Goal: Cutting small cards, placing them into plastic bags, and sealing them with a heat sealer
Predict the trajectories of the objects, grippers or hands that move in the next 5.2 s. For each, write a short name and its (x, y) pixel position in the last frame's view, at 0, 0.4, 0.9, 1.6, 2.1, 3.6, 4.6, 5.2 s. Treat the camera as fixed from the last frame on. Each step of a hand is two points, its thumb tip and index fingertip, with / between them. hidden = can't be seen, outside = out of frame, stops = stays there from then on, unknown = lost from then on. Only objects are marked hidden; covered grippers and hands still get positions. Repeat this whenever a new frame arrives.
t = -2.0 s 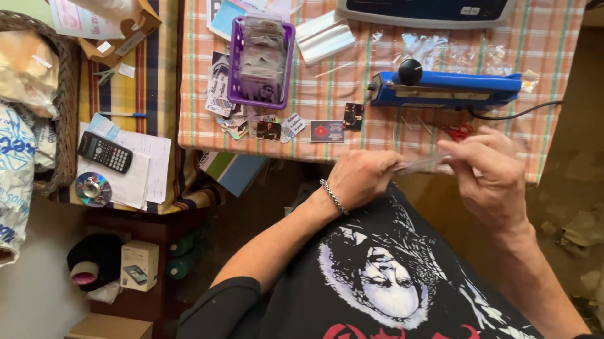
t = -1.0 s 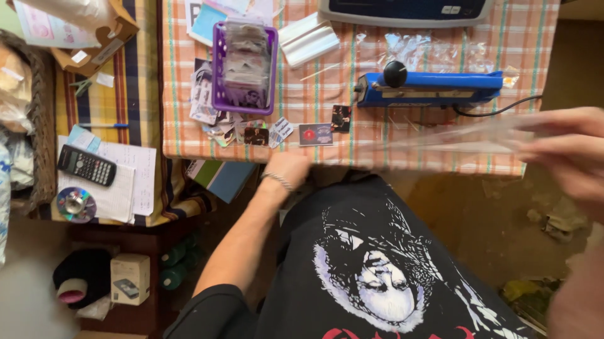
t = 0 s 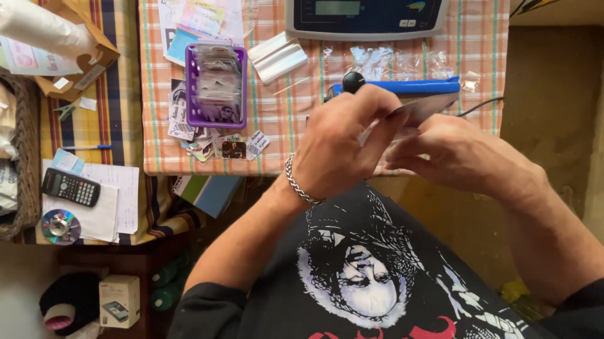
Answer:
grey card with red emblem: (423, 106) (431, 121) (427, 112) hidden hidden (430, 179) (453, 180) (506, 159)
clear plastic bag: (396, 141) (386, 142) (383, 124) (384, 126) (390, 121) (421, 174) (418, 185) (443, 181)
left hand: (397, 116)/(393, 118) (394, 118)/(378, 116) (384, 108)/(377, 108) (365, 114)/(362, 121) (380, 172)/(369, 149) (393, 159)/(385, 123) (400, 183)/(399, 150) (427, 169)/(422, 177)
right hand: (394, 163)/(391, 166) (403, 152)/(400, 155) (399, 133)/(391, 114) (390, 126)/(394, 120) (399, 132)/(400, 132) (424, 188)/(437, 183) (413, 188)/(417, 182) (465, 171)/(456, 177)

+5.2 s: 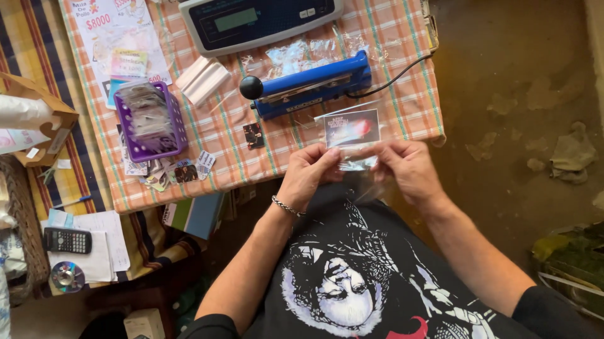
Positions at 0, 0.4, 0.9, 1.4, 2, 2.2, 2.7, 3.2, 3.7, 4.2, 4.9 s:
grey card with red emblem: (352, 128) (350, 142) (345, 140) (343, 138) (328, 136) (316, 135) (335, 146) (315, 145) (322, 132) (295, 106) (297, 159)
clear plastic bag: (357, 158) (356, 172) (351, 184) (337, 181) (314, 185) (305, 183) (319, 188) (314, 190) (305, 175) (307, 124) (318, 170)
left hand: (337, 151)/(337, 159) (340, 157)/(339, 167) (332, 180)/(334, 179) (324, 162)/(325, 165) (304, 144)/(309, 152) (291, 138)/(296, 146) (303, 158)/(307, 163) (306, 153)/(308, 139) (302, 143)/(300, 140) (275, 121)/(274, 121) (288, 158)/(285, 159)
right hand: (374, 144)/(369, 151) (365, 173)/(372, 192) (354, 158)/(355, 153) (345, 158)/(349, 158) (319, 159)/(325, 159) (306, 172)/(310, 167) (325, 154)/(321, 158) (308, 166)/(308, 162) (319, 149)/(318, 154) (362, 130)/(366, 88) (330, 177)/(315, 153)

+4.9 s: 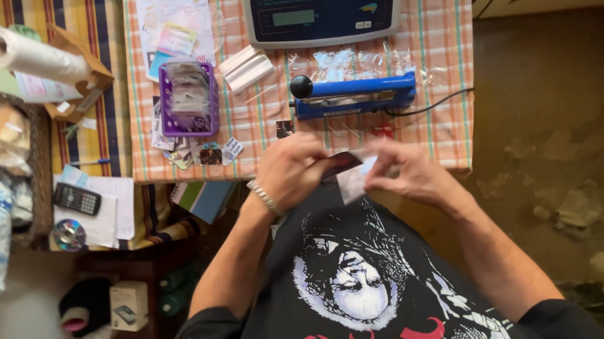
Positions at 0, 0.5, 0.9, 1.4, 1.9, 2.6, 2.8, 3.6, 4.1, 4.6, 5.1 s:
grey card with red emblem: (340, 165) (220, 172) (236, 147) (339, 135) (345, 107) (348, 106) (348, 106) (347, 109) (346, 110) (336, 141) (339, 206)
clear plastic bag: (357, 179) (342, 98) (254, 26) (333, 21) hidden hidden hidden hidden hidden hidden (316, 45)
small clear plastic sleeve: hidden (217, 170) (236, 146) (338, 134) (344, 106) (347, 106) (347, 107) (345, 111) (344, 111) (332, 140) (333, 205)
left hand: (331, 162)/(328, 162) (213, 172)/(211, 179) (233, 147)/(235, 150) (334, 139)/(337, 146) (342, 112)/(342, 113) (346, 111)/(344, 112) (345, 111)/(344, 112) (349, 106)/(361, 112) (353, 106)/(362, 125) (341, 145)/(351, 150) (346, 207)/(357, 213)
right hand: (366, 188)/(356, 162) (321, 88)/(325, 84) (254, 33)/(252, 19) (334, 13)/(335, 3) (301, 84)/(293, 76) (303, 90)/(295, 86) (301, 91)/(296, 87) (301, 88)/(296, 83) (302, 90)/(295, 82) (303, 88)/(296, 80) (320, 84)/(311, 92)

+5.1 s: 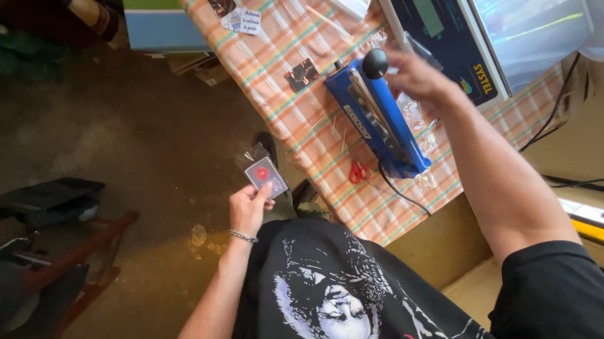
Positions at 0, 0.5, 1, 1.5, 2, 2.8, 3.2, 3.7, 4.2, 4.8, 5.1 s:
grey card with red emblem: (266, 177) (294, 151) (317, 139) (353, 123) (356, 123) (356, 124) (358, 131) (360, 139) (295, 165) (279, 128) (265, 83)
clear plastic bag: (420, 52) (443, 69) (456, 19) hidden hidden hidden hidden hidden hidden (437, 45) (345, 114)
small clear plastic sleeve: (262, 171) (293, 147) (319, 137) (355, 122) (356, 122) (357, 124) (358, 131) (360, 139) (295, 164) (279, 128) (265, 83)
left hand: (270, 184)/(271, 198) (296, 159)/(298, 163) (316, 140)/(316, 142) (350, 122)/(352, 127) (353, 121)/(352, 121) (350, 115)/(351, 125) (351, 126)/(353, 137) (355, 141)/(353, 152) (296, 175)/(294, 177) (288, 143)/(281, 147) (268, 100)/(265, 100)
right hand: (379, 80)/(366, 76) (459, 66)/(446, 66) (437, 34)/(446, 15) (366, 63)/(371, 55) (358, 62)/(360, 66) (355, 64)/(361, 58) (356, 65)/(361, 60) (356, 66)/(364, 61) (363, 62)/(366, 39) (470, 48)/(526, 1) (384, 129)/(419, 83)

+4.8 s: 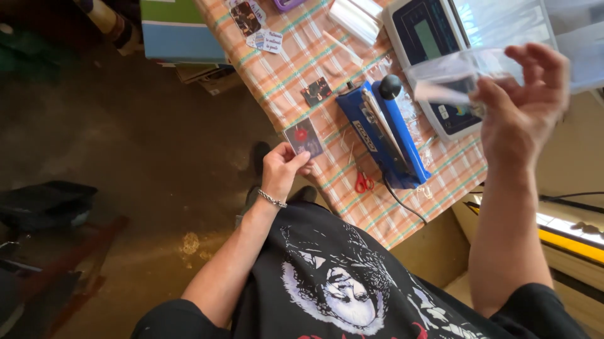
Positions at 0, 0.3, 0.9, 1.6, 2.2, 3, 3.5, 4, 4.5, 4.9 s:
grey card with red emblem: (303, 139) (290, 98) (301, 78) (275, 57) (290, 33) stops
black photo card: (316, 91) (316, 91) (316, 91) (316, 91) (316, 91) (316, 91) (316, 91) (316, 91) (304, 96) (346, 87)
clear plastic bag: (453, 77) (374, 131) (389, 181) (403, 181) (361, 132) (365, 142) (367, 161) (359, 164) (378, 163) (390, 160)
small clear plastic sleeve: (303, 139) (290, 98) (301, 78) (275, 57) (290, 33) stops
left hand: (309, 153)/(302, 156) (291, 114)/(287, 113) (297, 92)/(292, 90) (268, 73)/(264, 75) (355, 91)/(365, 121) (363, 84)/(354, 95) (377, 155)/(364, 150) (326, 164)/(353, 154) (293, 98)/(315, 87) (332, 81)/(341, 67)
right hand: (479, 81)/(525, 49) (405, 143)/(438, 107) (406, 183)/(413, 172) (423, 195)/(428, 192) (373, 155)/(386, 144) (392, 199)/(390, 201) (360, 165)/(375, 148) (379, 170)/(401, 160) (396, 180)/(389, 181) (409, 187)/(406, 186)

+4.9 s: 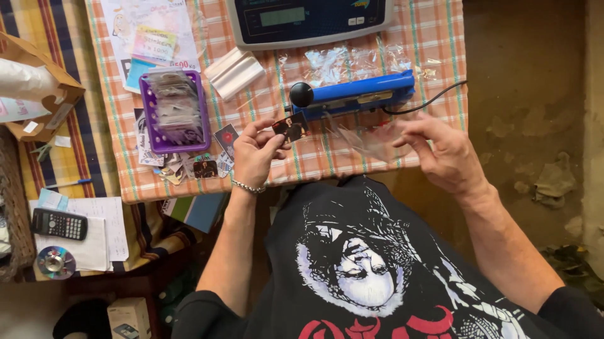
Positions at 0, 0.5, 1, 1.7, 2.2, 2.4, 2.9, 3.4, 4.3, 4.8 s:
black photo card: (291, 127) (334, 109) (346, 119) (343, 130) (390, 141) (370, 145) (371, 136) (378, 140) (444, 87) (448, 68)
clear plastic bag: (368, 139) (388, 137) (396, 159) (358, 169) (371, 161) (366, 160) (369, 158) (374, 145) (429, 95) (475, 65)
left hand: (280, 137)/(273, 122) (318, 123)/(320, 104) (331, 127)/(327, 99) (326, 137)/(329, 123) (363, 147)/(363, 145) (358, 151)/(348, 150) (356, 132)/(357, 129) (360, 138)/(374, 132) (372, 136)/(369, 139) (353, 121)/(356, 126)
right hand: (402, 136)/(400, 137) (407, 147)/(402, 147) (394, 144)/(384, 136) (361, 176)/(361, 157) (379, 162)/(374, 168) (385, 158)/(386, 161) (378, 146)/(378, 150) (386, 122)/(378, 124) (484, 71)/(488, 57) (520, 68)/(527, 66)

